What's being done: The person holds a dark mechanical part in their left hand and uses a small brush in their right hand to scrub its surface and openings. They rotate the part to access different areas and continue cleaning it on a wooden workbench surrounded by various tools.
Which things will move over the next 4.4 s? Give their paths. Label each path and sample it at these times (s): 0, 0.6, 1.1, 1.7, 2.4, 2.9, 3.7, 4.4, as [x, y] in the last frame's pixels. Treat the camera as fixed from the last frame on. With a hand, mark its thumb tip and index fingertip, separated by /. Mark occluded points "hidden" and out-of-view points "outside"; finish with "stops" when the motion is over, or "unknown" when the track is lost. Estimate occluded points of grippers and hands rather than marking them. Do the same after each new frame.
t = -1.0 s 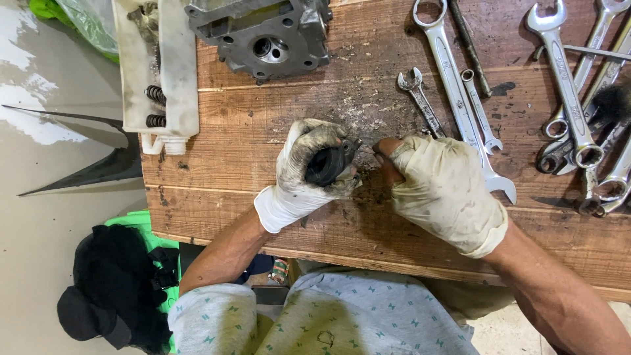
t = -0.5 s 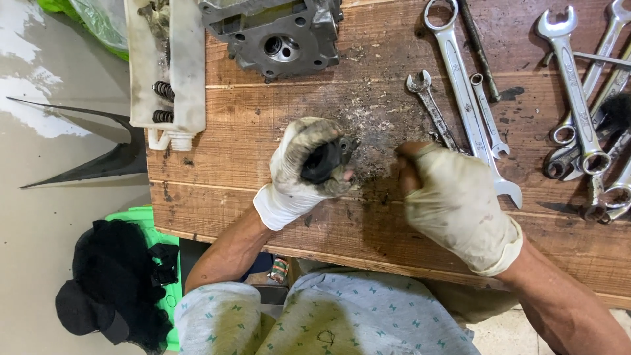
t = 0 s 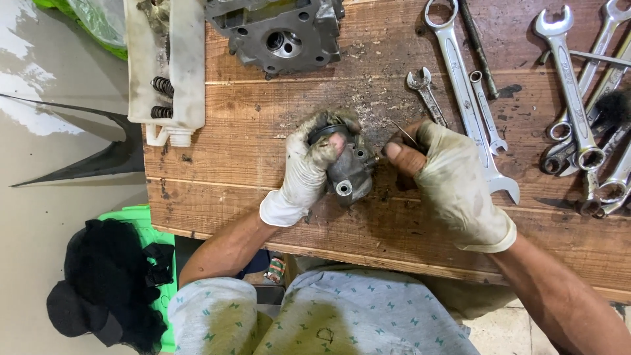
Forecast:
dark metal engine part with rubber collar: [345, 166] [350, 166] [349, 165] [346, 161] [350, 162] [344, 159] [348, 152] [349, 140]
small thin metal cleaning brush: [405, 134] [385, 144] [384, 143] [388, 138] [386, 139] [388, 139] [393, 133] [385, 126]
left hand: [343, 136]/[350, 128] [353, 134]/[361, 130] [350, 134]/[355, 127] [359, 137]/[353, 122] [361, 140]/[356, 125] [359, 137]/[353, 119] [363, 161]/[353, 118] [365, 151]/[360, 110]
right hand: [386, 148]/[398, 152] [374, 164]/[395, 174] [372, 156]/[416, 171] [379, 151]/[403, 160] [374, 155]/[387, 152] [374, 154]/[384, 143] [375, 146]/[386, 150] [385, 138]/[385, 143]

